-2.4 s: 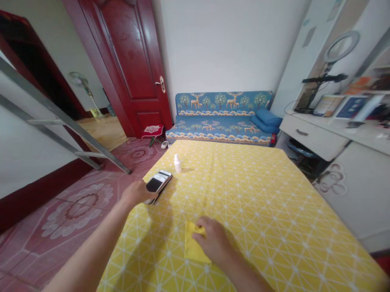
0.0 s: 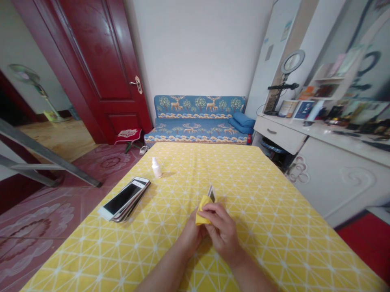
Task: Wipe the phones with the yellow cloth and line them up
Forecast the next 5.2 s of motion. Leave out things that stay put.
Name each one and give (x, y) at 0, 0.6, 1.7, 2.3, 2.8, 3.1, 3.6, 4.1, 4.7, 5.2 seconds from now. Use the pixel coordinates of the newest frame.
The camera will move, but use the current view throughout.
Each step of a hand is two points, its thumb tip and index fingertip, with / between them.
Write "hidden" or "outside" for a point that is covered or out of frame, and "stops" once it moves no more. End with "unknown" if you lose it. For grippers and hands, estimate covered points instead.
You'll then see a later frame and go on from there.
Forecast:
yellow cleaning cloth: (203, 211) (217, 196) (202, 204) (200, 209) (208, 205) (222, 197) (207, 199) (204, 208) (201, 240) (198, 245)
small white phone: (211, 198) (213, 219) (191, 194) (193, 194) (209, 219) (214, 218) (202, 205) (195, 198) (178, 194) (207, 201)
left hand: (209, 208)/(214, 210) (213, 212)/(222, 214) (199, 202)/(194, 189) (199, 203)/(195, 191) (205, 205)/(215, 208) (209, 211)/(220, 214) (202, 206)/(207, 203) (195, 198)/(201, 197) (170, 190)/(179, 189) (202, 204)/(193, 188)
right hand: (208, 221)/(198, 213) (221, 206)/(212, 196) (207, 215)/(198, 206) (207, 218)/(201, 204) (213, 211)/(206, 198) (225, 204)/(217, 196) (209, 215)/(203, 205) (209, 218)/(201, 218) (199, 229)/(198, 235) (210, 208)/(209, 199)

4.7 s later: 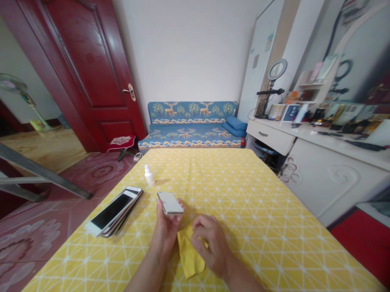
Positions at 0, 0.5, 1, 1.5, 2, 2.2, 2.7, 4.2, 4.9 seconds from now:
yellow cleaning cloth: (191, 251) (188, 258) (188, 258) (188, 258) (188, 258) (188, 258) (188, 258) (203, 231) (189, 230)
small white phone: (170, 203) (200, 208) (234, 185) (230, 179) stops
white phone with grey screen: (112, 211) (112, 211) (112, 211) (112, 211) (112, 211) (112, 211) (112, 211) (178, 207) (196, 216)
left hand: (163, 199)/(172, 197) (197, 211)/(188, 195) (201, 215)/(202, 207) (202, 215)/(203, 209) (202, 214)/(203, 208) (200, 212)/(200, 205) (194, 207)/(194, 202) (184, 209)/(182, 208) (193, 216)/(200, 213)
right hand: (193, 238)/(193, 245) (205, 214)/(204, 206) (236, 189)/(239, 186) (229, 183)/(233, 176) (213, 207)/(217, 193) (203, 227)/(203, 209) (195, 239)/(184, 228) (210, 214)/(208, 218) (204, 224)/(197, 220)

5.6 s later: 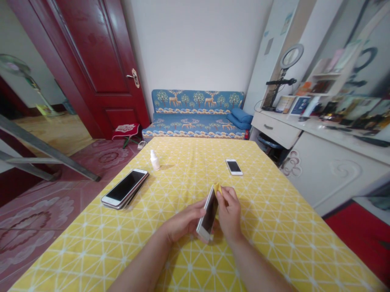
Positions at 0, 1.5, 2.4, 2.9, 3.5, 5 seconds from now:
yellow cleaning cloth: (218, 190) (198, 201) (203, 198) (220, 198) (223, 199) (193, 234)
white phone with grey screen: (208, 213) (190, 188) (193, 186) (206, 200) (206, 210) hidden
left hand: (206, 210)/(215, 197) (193, 195)/(187, 180) (195, 198)/(195, 196) (200, 201)/(205, 195) (205, 216)/(212, 205) unknown
right hand: (220, 193)/(214, 190) (203, 208)/(197, 208) (207, 202)/(201, 201) (222, 195)/(220, 192) (226, 190)/(224, 193) (193, 215)/(195, 194)

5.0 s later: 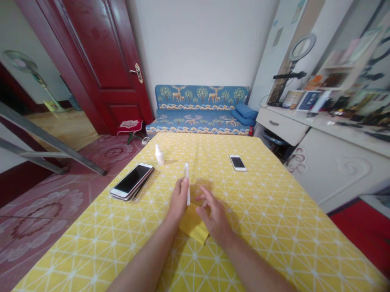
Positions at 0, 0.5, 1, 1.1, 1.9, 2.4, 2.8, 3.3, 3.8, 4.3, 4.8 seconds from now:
yellow cleaning cloth: (194, 225) (194, 225) (194, 225) (194, 225) (194, 225) (188, 212) (188, 210) (187, 211) (197, 212) (221, 192) (194, 194)
white phone with grey screen: hidden (223, 173) (249, 164) stops
white phone in red case: (132, 179) (132, 179) (132, 179) (132, 179) (132, 179) (132, 179) (138, 174) (141, 170) (190, 179) (197, 186) (201, 184)
right hand: (197, 208)/(199, 188) (232, 182)/(232, 174) unknown

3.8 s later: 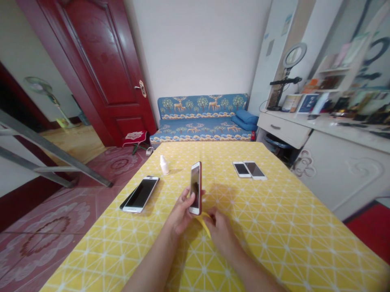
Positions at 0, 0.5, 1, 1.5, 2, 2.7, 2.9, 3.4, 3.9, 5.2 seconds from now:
yellow cleaning cloth: (204, 222) (227, 200) (200, 203) (228, 195) (212, 198) (207, 205) (208, 208) (204, 207) (235, 194) (211, 212)
white phone in red case: (196, 188) (202, 195) (206, 193) (217, 216) (216, 209) (197, 191) (199, 192) (206, 195) (219, 225) (196, 189)
left hand: (197, 194)/(197, 189) (194, 192)/(208, 193) (198, 195)/(208, 202) (215, 210)/(222, 198) (209, 203)/(219, 206) (190, 190)/(201, 190) (192, 191)/(205, 192) (199, 195)/(209, 199) (214, 216)/(228, 214) (197, 196)/(194, 189)
right hand: (206, 215)/(206, 219) (229, 199)/(228, 196) (207, 214)/(198, 208) (231, 196)/(227, 185) (215, 210)/(209, 205) (215, 215)/(207, 216) (217, 216)/(211, 218) (211, 213)/(202, 203) (241, 188)/(236, 185) (214, 204)/(217, 205)

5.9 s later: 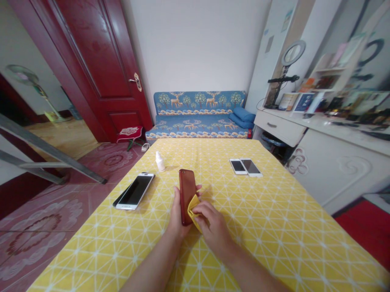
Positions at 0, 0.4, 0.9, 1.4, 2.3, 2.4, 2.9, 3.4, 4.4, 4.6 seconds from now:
yellow cleaning cloth: (194, 211) (211, 195) (216, 195) (207, 218) stops
white phone in red case: (188, 195) (204, 216) (196, 202) (196, 192) (269, 167) stops
left hand: (180, 188)/(198, 188) (204, 196)/(215, 205) (191, 190)/(204, 191) (195, 193)/(185, 178) (220, 218)/(225, 207) (219, 216)/(225, 207) (212, 204)/(213, 193) (206, 198)/(207, 191) stops
right hand: (198, 216)/(192, 213) (212, 203)/(205, 197) (220, 198)/(213, 195) (201, 206)/(200, 194) (280, 171)/(280, 170) (278, 172)/(277, 171) (235, 190)/(233, 189) (208, 221)/(197, 211) (206, 226)/(200, 225) (206, 225)/(200, 225)

